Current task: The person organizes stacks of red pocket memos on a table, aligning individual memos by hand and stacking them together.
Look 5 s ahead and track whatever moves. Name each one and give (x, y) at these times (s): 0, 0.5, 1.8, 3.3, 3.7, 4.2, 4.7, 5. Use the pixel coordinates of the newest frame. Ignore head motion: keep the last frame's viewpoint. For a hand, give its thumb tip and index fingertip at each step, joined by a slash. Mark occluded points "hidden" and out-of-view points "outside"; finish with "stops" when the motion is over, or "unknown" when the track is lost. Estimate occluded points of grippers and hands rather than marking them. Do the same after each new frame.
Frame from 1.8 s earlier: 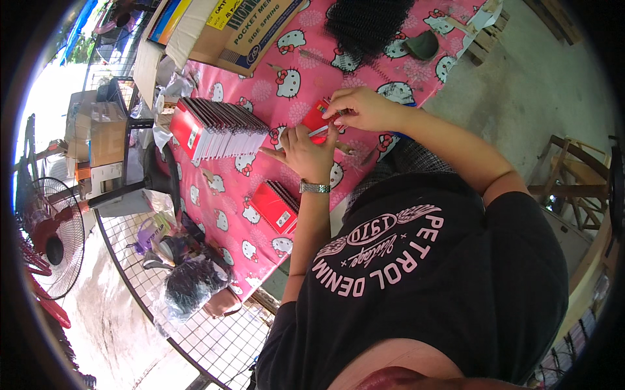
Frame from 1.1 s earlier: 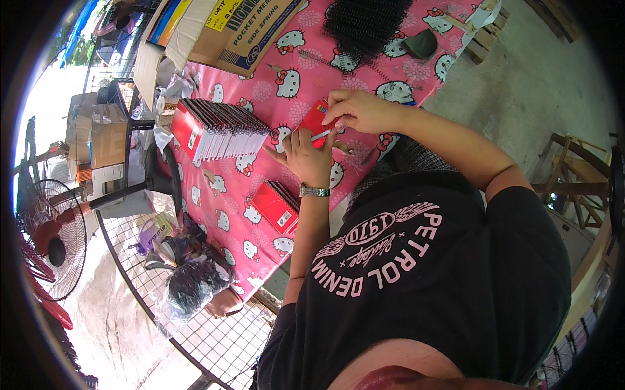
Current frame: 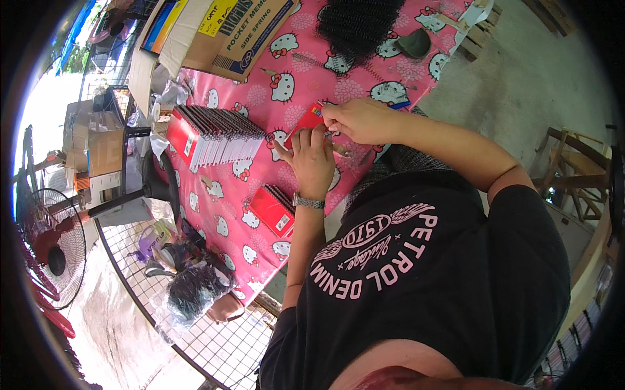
red pocket memo: (312, 135) (314, 136) (304, 138) (305, 127) (271, 168) (264, 204) (264, 211) (264, 211)
red pocket memo: (309, 120) (309, 120) (309, 120) (309, 120) (309, 120) (309, 120) (308, 131) (300, 136)
blue-handled pliers: (398, 106) (398, 106) (398, 106) (297, 158) (332, 137) (359, 122) stops
dark green rubber pad: (413, 44) (408, 47) (306, 126) (421, 43) stops
black spiral coil: (334, 134) (344, 130) (334, 128) (308, 115) (262, 170) hidden hidden hidden
black spiral coil: (312, 61) (312, 61) (312, 61) (312, 61) (312, 61) (312, 58) (320, 74) (328, 111)
left hand: (329, 140)/(321, 130) (325, 139)/(316, 130) (308, 143)/(294, 134) (298, 148)/(293, 139) (272, 194)/(267, 190) (278, 198)/(269, 195) (321, 151)/(316, 138) (301, 145)/(295, 135)
right hand: (338, 133)/(334, 122) (400, 56)/(407, 41) (319, 132)/(303, 128) (320, 165)/(307, 142) (347, 146)/(342, 129) (320, 65)/(321, 55) (318, 69)/(306, 71) (334, 116)/(319, 111)

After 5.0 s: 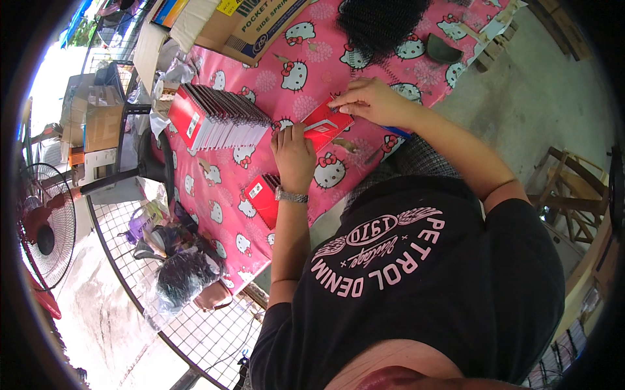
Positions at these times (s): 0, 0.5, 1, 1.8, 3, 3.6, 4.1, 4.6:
red pocket memo: (314, 128) (316, 130) (314, 129) (321, 131) (320, 128) (311, 128) (309, 120) (299, 142)
dark green rubber pad: (442, 50) (442, 50) (442, 50) (431, 48) (332, 114) (311, 119) (401, 35) (436, 55)
black spiral coil: (342, 105) (347, 119) (342, 121) (348, 124) (343, 123) (322, 124) (314, 114) (332, 86)
left hand: (308, 137)/(303, 126) (320, 130)/(305, 128) (321, 129)/(307, 123) (326, 131)/(314, 123) (332, 134)/(314, 124) (309, 134)/(299, 128) (301, 131)/(295, 127) (303, 134)/(292, 130)
right hand: (346, 111)/(331, 104) (347, 118)/(339, 113) (344, 118)/(333, 113) (422, 54)/(437, 44) (344, 112)/(329, 113) (325, 114)/(311, 116) (393, 46)/(398, 34) (314, 144)/(307, 133)

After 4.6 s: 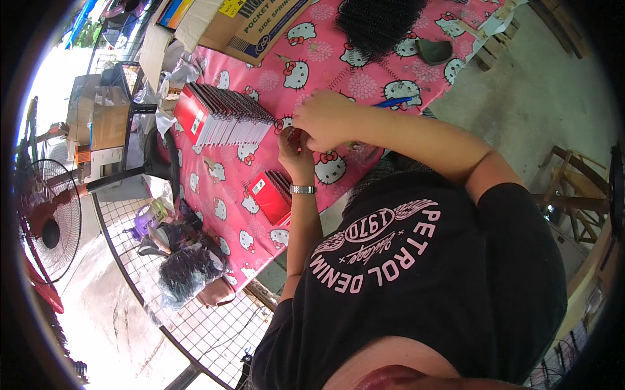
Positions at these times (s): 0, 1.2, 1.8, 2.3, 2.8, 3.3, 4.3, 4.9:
red pocket memo: (301, 135) (317, 114) (315, 116) (319, 114) (312, 131) (270, 187) (266, 198) (266, 198)
blue-handled pliers: (391, 104) (369, 132) (361, 156) (321, 153) (349, 153) (392, 122) stops
black spiral coil: (335, 83) (317, 105) (320, 108) (320, 106) (317, 125) hidden hidden hidden
black spiral coil: (388, 71) (388, 71) (388, 71) (388, 71) (388, 71) (385, 59) (345, 107) (350, 114)
left hand: (307, 130)/(296, 126) (302, 132)/(298, 129) (306, 135)/(300, 131) (310, 143)/(304, 134) (296, 154)/(292, 144) (273, 169)/(261, 161) (327, 120)/(321, 111) (338, 121)/(333, 110)
right hand: (317, 139)/(311, 128) (379, 139)/(369, 118) (372, 168)/(356, 137) (334, 164)/(316, 129) (348, 155)/(342, 153) (384, 61)/(381, 51) (349, 108)/(339, 100) (347, 113)/(340, 93)

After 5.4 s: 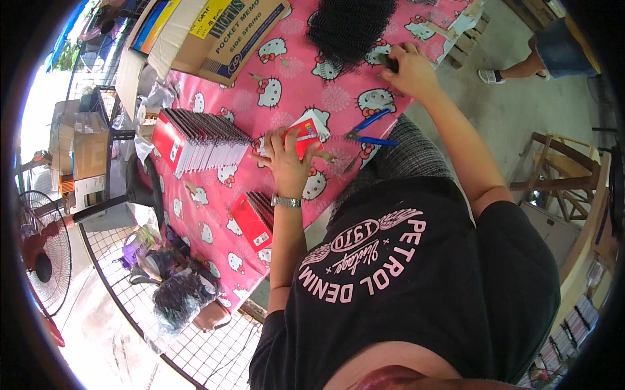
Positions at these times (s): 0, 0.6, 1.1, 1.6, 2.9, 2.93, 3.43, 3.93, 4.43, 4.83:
red pocket memo: (296, 142) (296, 140) (295, 138) (294, 139) (296, 124) (295, 125) (290, 127) (247, 209) (246, 221) (246, 221)
red pocket memo: (304, 132) (304, 132) (304, 132) (304, 132) (304, 132) (304, 132) (304, 132) (304, 132) (304, 132) (285, 144)
blue-handled pliers: (369, 132) (369, 132) (369, 132) (369, 132) (300, 158) (297, 159) (297, 165) (351, 123) (363, 124) (363, 124)
dark green rubber pad: (391, 62) (315, 124) (302, 126) (296, 128) (409, 57) stops
black spiral coil: (327, 136) (324, 137) (318, 134) (312, 137) (289, 118) (288, 119) (288, 119) (229, 212) hidden hidden
left hand: (310, 139)/(299, 132) (308, 143)/(296, 136) (297, 144)/(286, 138) (298, 144)/(286, 134) (279, 150)/(276, 146) (279, 150)/(277, 146) (281, 153)/(276, 149) (245, 233)/(243, 234) (279, 186)/(268, 177) (310, 158)/(303, 139)
right hand: (381, 71)/(384, 57) (328, 134)/(308, 130) (311, 127)/(292, 124) (309, 132)/(291, 130) (310, 166)/(299, 141) (306, 167)/(295, 142) (302, 170)/(295, 148) (350, 133)/(347, 119) (334, 60)/(331, 52) (336, 54)/(329, 43)

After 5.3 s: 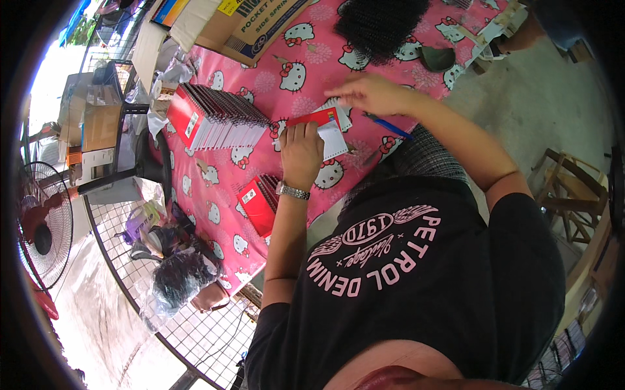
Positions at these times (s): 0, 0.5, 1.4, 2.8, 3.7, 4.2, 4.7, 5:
red pocket memo: (314, 127) (320, 140) (319, 141) (320, 124) (315, 132) (321, 128) (317, 126) (314, 124)
dark green rubber pad: (436, 58) (436, 58) (436, 58) (436, 58) (395, 71) (336, 112) (327, 115) (330, 101)
black spiral coil: hidden (353, 115) (346, 124) (342, 124) (342, 129) (349, 127) (340, 121) (324, 122)
left hand: (315, 134)/(314, 125) (331, 156)/(328, 146) (326, 161)/(326, 138) (328, 132)/(325, 120) (332, 135)/(317, 126) (336, 133)/(319, 121) (321, 131)/(307, 121) (316, 129)/(303, 121)
right hand: (344, 97)/(334, 91) (352, 117)/(349, 109) (349, 131)/(345, 121) (347, 127)/(334, 119) (391, 85)/(389, 68) (350, 127)/(332, 121) (337, 123)/(321, 118) (329, 114)/(319, 106)

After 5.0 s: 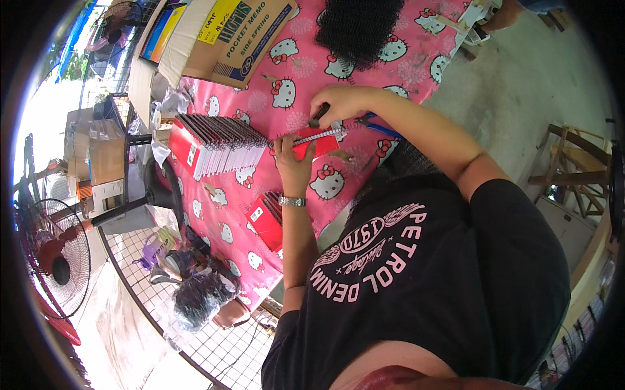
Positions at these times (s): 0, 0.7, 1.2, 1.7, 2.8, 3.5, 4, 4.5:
red pocket memo: (309, 139) (311, 124) (311, 125) (265, 216) (266, 225) stops
red pocket memo: (320, 145) (320, 145) (320, 145) (320, 145) (321, 155) (314, 159) (294, 159) (300, 163)
blue-handled pliers: (377, 125) (370, 127) (314, 159) (368, 109) (382, 110) stops
dark green rubber pad: (318, 115) (413, 48) stops
black spiral coil: (318, 136) (306, 118) (308, 116) (262, 211) hidden hidden hidden hidden
left hand: (312, 143)/(298, 137) (298, 145)/(290, 143) (300, 150)/(296, 146) (244, 211)/(243, 206) (337, 162)/(306, 147) (317, 164)/(306, 156) (308, 155)/(300, 148) (317, 159)/(311, 149)
right hand: (321, 127)/(310, 121) (379, 140)/(370, 114) (326, 166)/(312, 145) (370, 112)/(362, 96) (338, 148)/(332, 136) (317, 127)/(322, 135) (312, 160)/(306, 131) (324, 152)/(320, 147)

